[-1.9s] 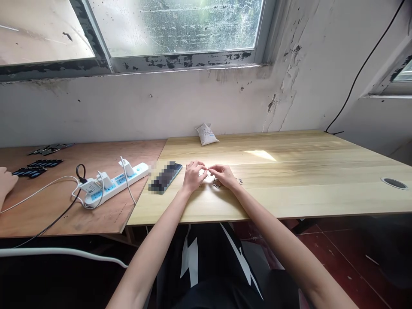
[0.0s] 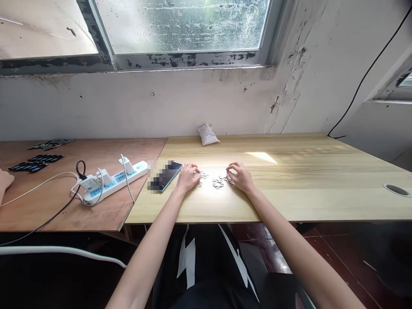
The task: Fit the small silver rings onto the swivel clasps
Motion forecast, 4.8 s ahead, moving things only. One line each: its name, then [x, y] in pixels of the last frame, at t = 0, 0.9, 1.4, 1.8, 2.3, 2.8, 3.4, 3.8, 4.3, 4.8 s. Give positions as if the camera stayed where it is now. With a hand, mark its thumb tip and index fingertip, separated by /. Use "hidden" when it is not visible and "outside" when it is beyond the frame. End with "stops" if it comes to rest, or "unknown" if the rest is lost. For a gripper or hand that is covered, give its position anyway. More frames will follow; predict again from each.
left hand: [199, 174]/[200, 175] [206, 170]/[208, 166] [207, 171]/[208, 170] [208, 169]/[211, 169] [212, 168]/[212, 171] [207, 164]/[208, 167] [207, 162]/[211, 162] [209, 161]/[211, 161] [209, 162]/[210, 164] [212, 165]/[212, 166]
right hand: [229, 171]/[226, 172] [204, 180]/[208, 169] [213, 172]/[213, 166] [217, 170]/[218, 170] [215, 169]/[216, 173] [217, 168]/[216, 170] [218, 169]/[218, 171] [218, 166]/[220, 172] [216, 166]/[215, 168] [217, 164]/[216, 165]

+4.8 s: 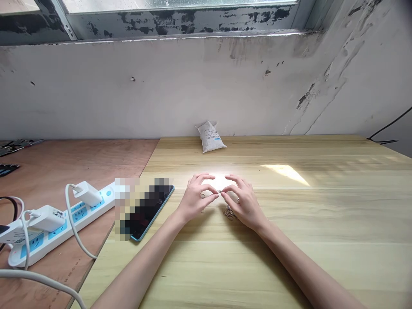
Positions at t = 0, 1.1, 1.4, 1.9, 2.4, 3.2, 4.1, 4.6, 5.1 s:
silver swivel clasp: hidden hidden hidden hidden hidden hidden [227, 193] [214, 213] [230, 193]
left hand: [218, 195]/[218, 196] [220, 192]/[218, 193] [219, 193]/[218, 191] [214, 191]/[214, 195] [203, 189]/[204, 187] [200, 189]/[200, 195] [201, 190]/[199, 195] [199, 187]/[203, 189] [199, 188]/[202, 188]
right hand: [225, 193]/[223, 194] [221, 196]/[216, 197] [220, 196]/[214, 194] [222, 193]/[217, 199] [224, 189]/[219, 187] [238, 193]/[237, 198] [228, 196]/[228, 200] [216, 216]/[218, 220] [230, 196]/[233, 201]

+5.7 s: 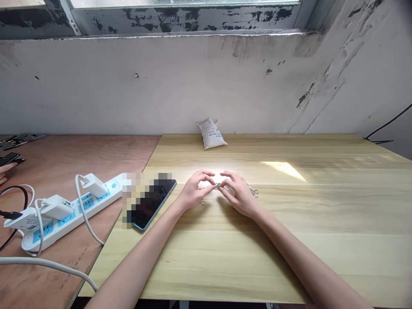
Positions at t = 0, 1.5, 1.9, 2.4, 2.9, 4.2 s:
silver swivel clasp: [218, 185] [219, 182] [219, 179] [219, 173] stops
small silver ring: [216, 185] [214, 183] [222, 179] [223, 175] stops
silver swivel clasp: [235, 208] [235, 208] [235, 208] [235, 208] [229, 208] [225, 199]
left hand: [215, 186]/[214, 187] [212, 182]/[214, 185] [206, 185]/[206, 184] [206, 186]/[205, 191] [207, 189]/[207, 189] [202, 180]/[201, 186]
right hand: [221, 188]/[219, 189] [223, 182]/[219, 188] [227, 179]/[223, 177] [237, 206]/[236, 207] [238, 209]/[240, 213] [233, 203]/[235, 207]

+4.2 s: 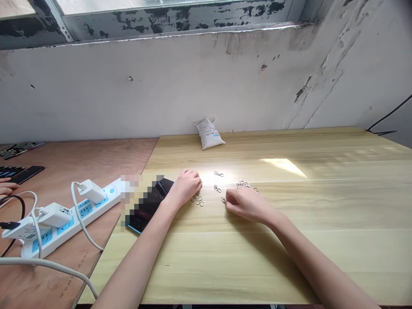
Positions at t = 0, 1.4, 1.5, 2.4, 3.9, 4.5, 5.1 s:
silver swivel clasp: [224, 200] [216, 189] stops
left hand: [200, 181]/[199, 187] [210, 190]/[209, 193] [211, 189]/[210, 194] [209, 186]/[209, 191] [216, 189]/[217, 190] [215, 187]/[214, 183] [208, 184]/[209, 183]
right hand: [232, 203]/[234, 207] [219, 192]/[220, 196] [219, 191]/[220, 196] [219, 190]/[221, 196] [218, 189]/[216, 190] [217, 189]/[213, 190] [220, 189]/[216, 192]

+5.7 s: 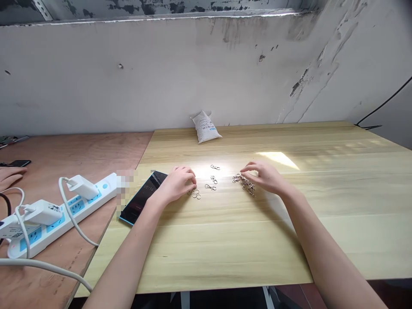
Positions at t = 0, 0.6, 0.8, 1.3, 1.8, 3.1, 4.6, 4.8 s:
silver swivel clasp: [236, 178] [231, 177] [230, 177] [229, 175] [222, 181] [214, 182] stops
small silver ring: hidden [201, 178] [203, 178] [202, 178] [205, 183] [213, 182] stops
left hand: [197, 184]/[196, 187] [196, 179]/[202, 181] [200, 178]/[203, 181] [201, 177]/[202, 180] [205, 182]/[203, 186] [213, 181]/[211, 183] stops
right hand: [241, 173]/[240, 176] [236, 177]/[236, 183] [236, 177]/[236, 182] [233, 175]/[231, 179] [223, 180]/[222, 183] [213, 184]/[210, 183] stops

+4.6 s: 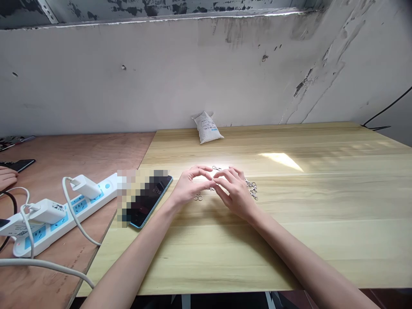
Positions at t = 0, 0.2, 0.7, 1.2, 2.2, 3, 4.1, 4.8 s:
silver swivel clasp: hidden hidden hidden hidden hidden [230, 177] [211, 189] [215, 182]
small silver ring: hidden hidden hidden hidden [193, 190] [195, 183] [208, 189] [212, 181]
left hand: [215, 183]/[213, 181] [213, 182]/[211, 183] [208, 186]/[207, 190] [206, 185]/[206, 186] [193, 189]/[193, 191] [196, 187]/[196, 187] [209, 189]/[208, 191] [213, 182]/[212, 186]
right hand: [215, 183]/[210, 185] [215, 185]/[211, 187] [217, 187]/[215, 198] [217, 185]/[216, 196] [224, 175]/[223, 177] [233, 175]/[234, 182] [211, 188]/[212, 194] [215, 183]/[217, 189]

